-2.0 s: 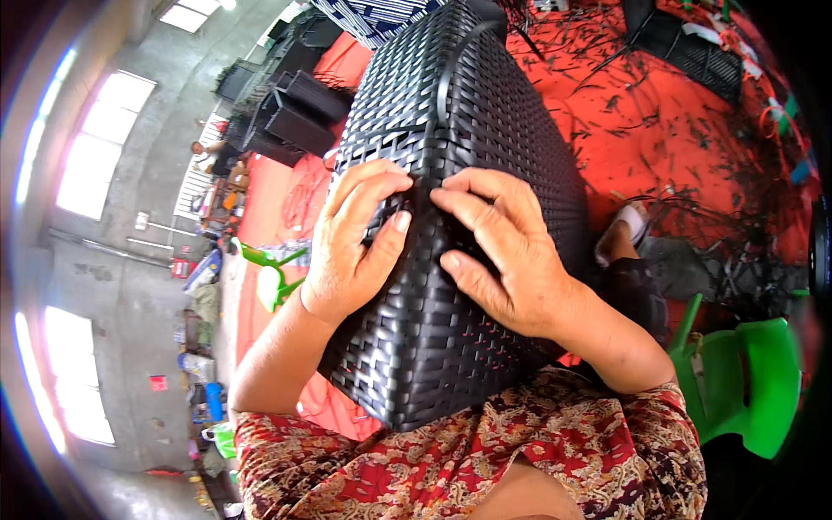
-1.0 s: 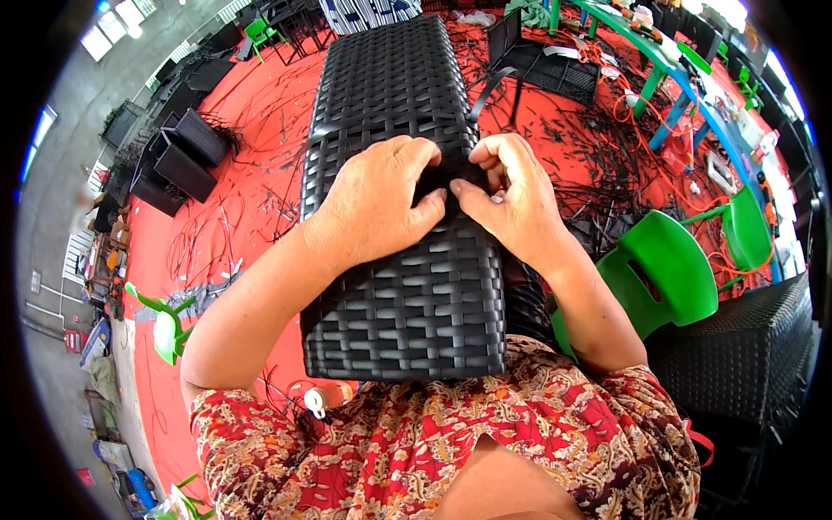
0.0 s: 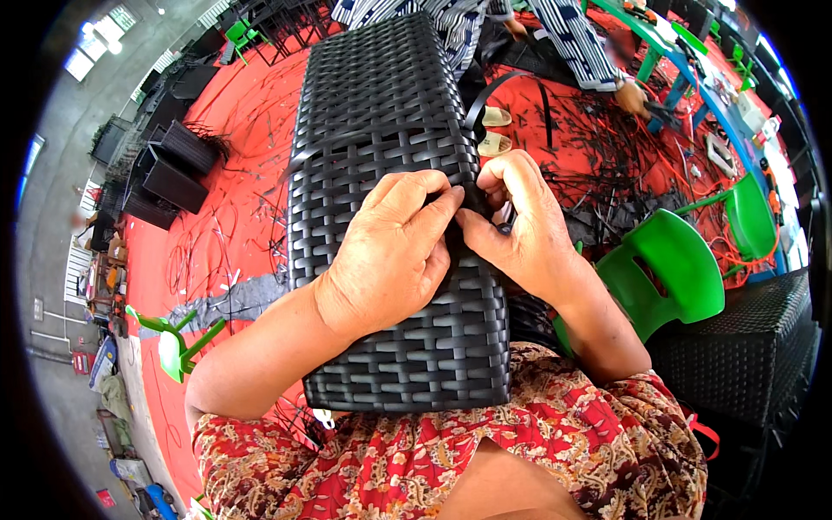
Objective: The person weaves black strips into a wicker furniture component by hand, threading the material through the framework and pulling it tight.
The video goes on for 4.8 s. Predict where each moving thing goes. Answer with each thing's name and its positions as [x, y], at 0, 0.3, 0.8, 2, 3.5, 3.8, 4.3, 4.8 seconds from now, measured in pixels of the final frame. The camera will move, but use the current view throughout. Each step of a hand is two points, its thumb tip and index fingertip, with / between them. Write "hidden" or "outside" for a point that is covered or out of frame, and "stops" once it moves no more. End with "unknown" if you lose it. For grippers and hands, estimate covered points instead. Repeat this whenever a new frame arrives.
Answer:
black woven wicker furniture component: [393, 227] [398, 215] [388, 216] [420, 196] [421, 186] [427, 182] [417, 148] [422, 139]
black plastic weaving strip: [504, 78] [504, 78] [502, 82] [514, 91] [274, 49] [345, 106] [379, 131] [320, 93]
left hand: [428, 234]/[463, 191] [425, 220]/[454, 177] [417, 197]/[445, 153] [395, 184]/[432, 141] [367, 106]/[367, 108] [378, 103]/[370, 102] [398, 127]/[389, 129] [373, 90]/[372, 112]
right hand: [468, 219]/[488, 180] [486, 161]/[481, 141] [487, 171]/[469, 151] [476, 132]/[464, 118] [356, 83]/[362, 82] [354, 69]/[356, 71] [425, 54]/[421, 66] [434, 64]/[428, 74]

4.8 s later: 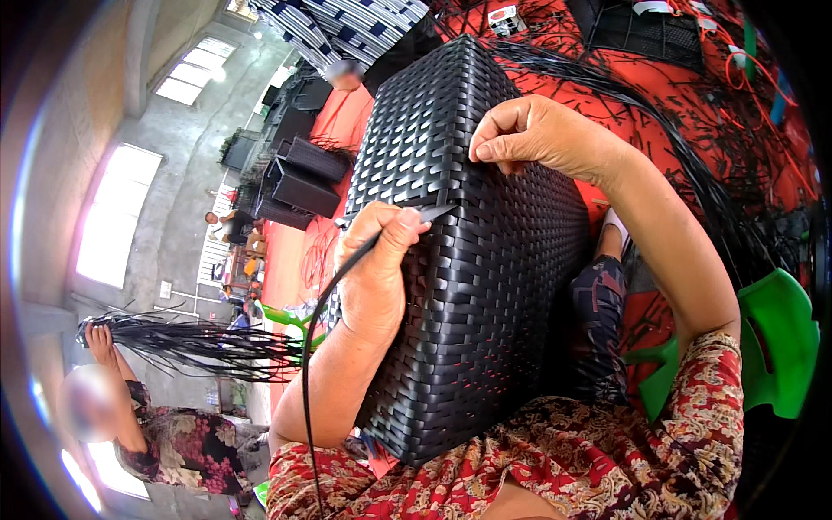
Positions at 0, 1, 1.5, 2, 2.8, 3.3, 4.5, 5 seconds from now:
black woven wicker furniture component: [462, 253] [484, 266] [477, 285] [475, 275] [444, 296] [439, 300] [458, 308] [465, 293]
black plastic weaving strip: [325, 292] [348, 212] [329, 224] [328, 157] [278, 216] [323, 238] [366, 216] [368, 193]
black plastic weaving strip: hidden [402, 120] [387, 135] hidden hidden hidden [384, 212] [384, 212]
left hand: [404, 213]/[412, 230] [413, 173]/[426, 185] [408, 185]/[415, 189] [397, 166]/[403, 186] [351, 192]/[372, 187] [402, 203]/[431, 208] [415, 204]/[447, 208] [435, 191]/[459, 207]
right hand: [473, 152]/[474, 157] [431, 169]/[450, 164] [409, 176]/[424, 174] [514, 184]/[507, 185] [495, 254]/[486, 238] [512, 248]/[506, 226] [478, 272]/[477, 250] [491, 261]/[487, 236]

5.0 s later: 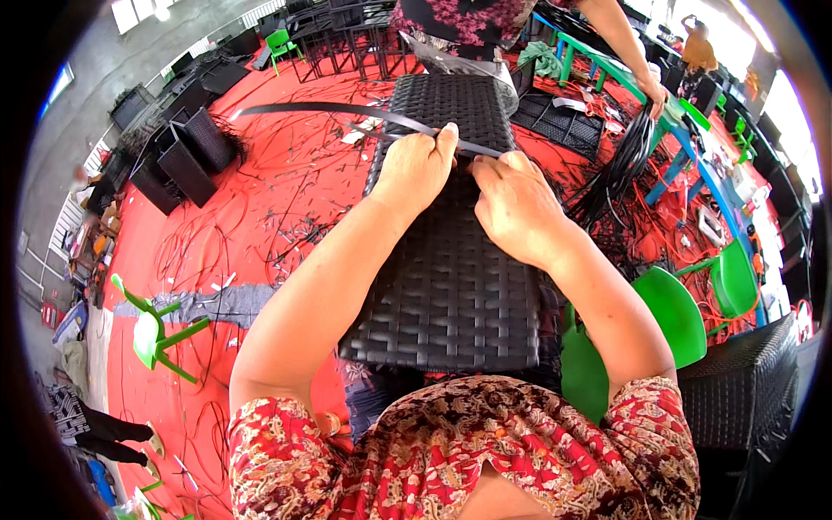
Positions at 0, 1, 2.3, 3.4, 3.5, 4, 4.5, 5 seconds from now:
black woven wicker furniture component: [449, 227] [449, 228] [463, 210] [463, 210] [463, 210] [456, 207] [447, 213] [452, 214]
black plastic weaving strip: [370, 112] [401, 107] [465, 124] [496, 129] [479, 109] [447, 112] [449, 114] [451, 124]
black plastic weaving strip: [374, 133] hidden [610, 105] [515, 154] [494, 139] [520, 118] [487, 156] [568, 102]
left hand: [451, 126]/[444, 158] [455, 124]/[453, 138] [476, 99]/[474, 88] [496, 108]/[499, 122] [504, 106]/[508, 119] [472, 154]/[472, 150] [471, 160]/[465, 160] [482, 162]/[479, 164]
right hand: [482, 199]/[481, 178] [477, 204]/[479, 189] [636, 130]/[619, 127] [542, 158]/[533, 154] [523, 146]/[521, 144] [548, 115]/[539, 123] [519, 152]/[523, 158] [518, 158]/[521, 157]

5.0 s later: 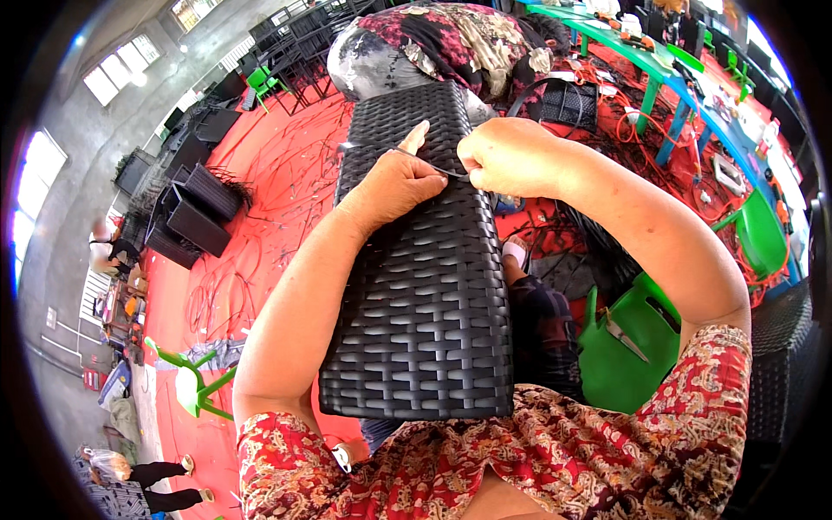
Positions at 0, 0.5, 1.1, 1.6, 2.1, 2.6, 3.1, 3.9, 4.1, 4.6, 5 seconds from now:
black woven wicker furniture component: [419, 253] [412, 258] [459, 239] [436, 256] [429, 258] [426, 256] [427, 259] [429, 263] [431, 263] [430, 256] [424, 260]
black plastic weaving strip: [403, 153] hidden hidden hidden [417, 152] [413, 143] [415, 141] [400, 115] [404, 124] [405, 152] [402, 146]
black plastic weaving strip: [533, 88] hidden hidden hidden [516, 92] [527, 87] [539, 82] hidden hidden hidden hidden
left hand: [445, 187]/[445, 188] [440, 187]/[438, 185] [506, 159]/[485, 155] [475, 184]/[462, 175] [451, 184]/[450, 190] [458, 177]/[453, 176] [453, 170]/[436, 151] [442, 172]/[439, 166] [446, 187]/[446, 185] [448, 186]/[450, 192] [453, 178]/[453, 181]
right hand: [480, 174]/[485, 171] [465, 174]/[474, 174] [510, 152]/[515, 151] [483, 172]/[496, 175] [480, 174]/[478, 177] [488, 168]/[484, 172] [475, 169]/[473, 164] [472, 171]/[483, 164] [476, 173]/[487, 175] [475, 175]/[488, 175] [470, 172]/[478, 173]

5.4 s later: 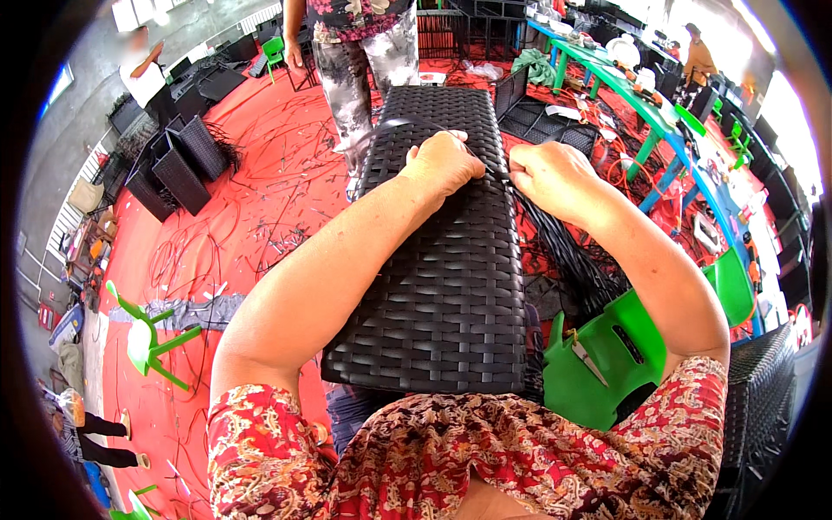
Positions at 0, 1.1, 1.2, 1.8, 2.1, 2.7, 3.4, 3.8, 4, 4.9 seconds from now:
black woven wicker furniture component: [439, 244] [449, 241] [454, 237] [456, 243] [433, 247] [434, 244] [445, 243] [413, 241] [405, 244] [414, 239]
black plastic weaving strip: [429, 127] hidden hidden hidden hidden [442, 133] [472, 96] [416, 127] [409, 141] [414, 143]
black plastic weaving strip: hidden hidden hidden hidden hidden [536, 137] [565, 143] [541, 149] [528, 152] [471, 170]
left hand: [472, 170]/[467, 172] [487, 175]/[478, 160] [488, 173]/[479, 155] [482, 173]/[482, 154] [472, 179]/[459, 156] [472, 169]/[469, 156] [488, 178]/[498, 150] [456, 176]/[455, 167] [443, 175]/[437, 170] [447, 176]/[441, 177]
right hand: [516, 176]/[518, 174] [504, 173]/[512, 170] [503, 169]/[509, 168] [505, 172]/[512, 173] [491, 171]/[500, 173] [499, 176]/[506, 174] [522, 182]/[522, 182] [479, 172]/[480, 174] [465, 167]/[469, 174] [473, 170]/[472, 173]

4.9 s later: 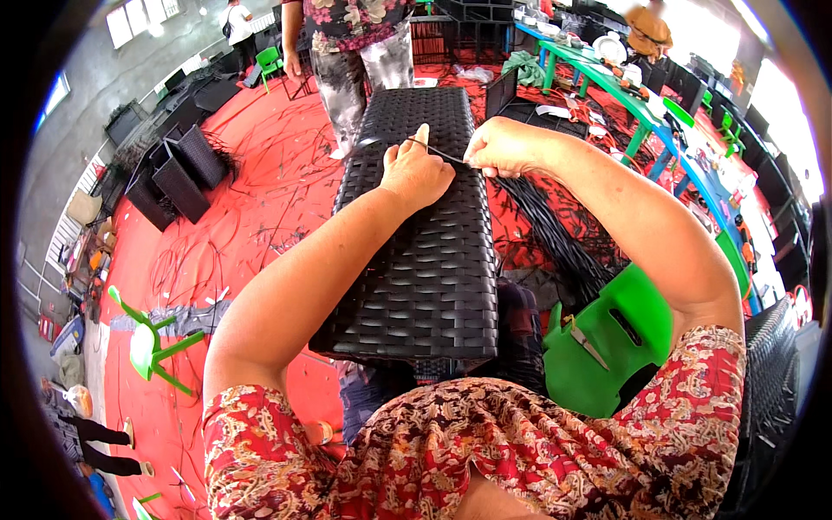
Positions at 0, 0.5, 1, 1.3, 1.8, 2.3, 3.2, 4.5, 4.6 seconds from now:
black plastic weaving strip: [413, 140] [393, 138] [382, 132] [407, 122] [426, 91] [424, 90] hidden [445, 105] [444, 107]
black plastic weaving strip: [468, 164] [470, 168] [469, 164] [510, 146] [508, 150] [467, 158] hidden [552, 145] [551, 147]
left hand: [445, 171]/[440, 173] [454, 179]/[450, 178] [458, 152]/[445, 167] [454, 158]/[439, 166] [449, 166]/[438, 161] [453, 138]/[439, 149] [427, 178]/[418, 179] [429, 169]/[426, 167] [426, 165]/[423, 166]
right hand: [470, 163]/[469, 167] [484, 183]/[482, 194] [473, 161]/[469, 166] [490, 156]/[502, 161] [489, 163]/[504, 170] [471, 151]/[464, 147] [452, 159]/[474, 164] [447, 165]/[450, 164] [445, 166]/[447, 164]

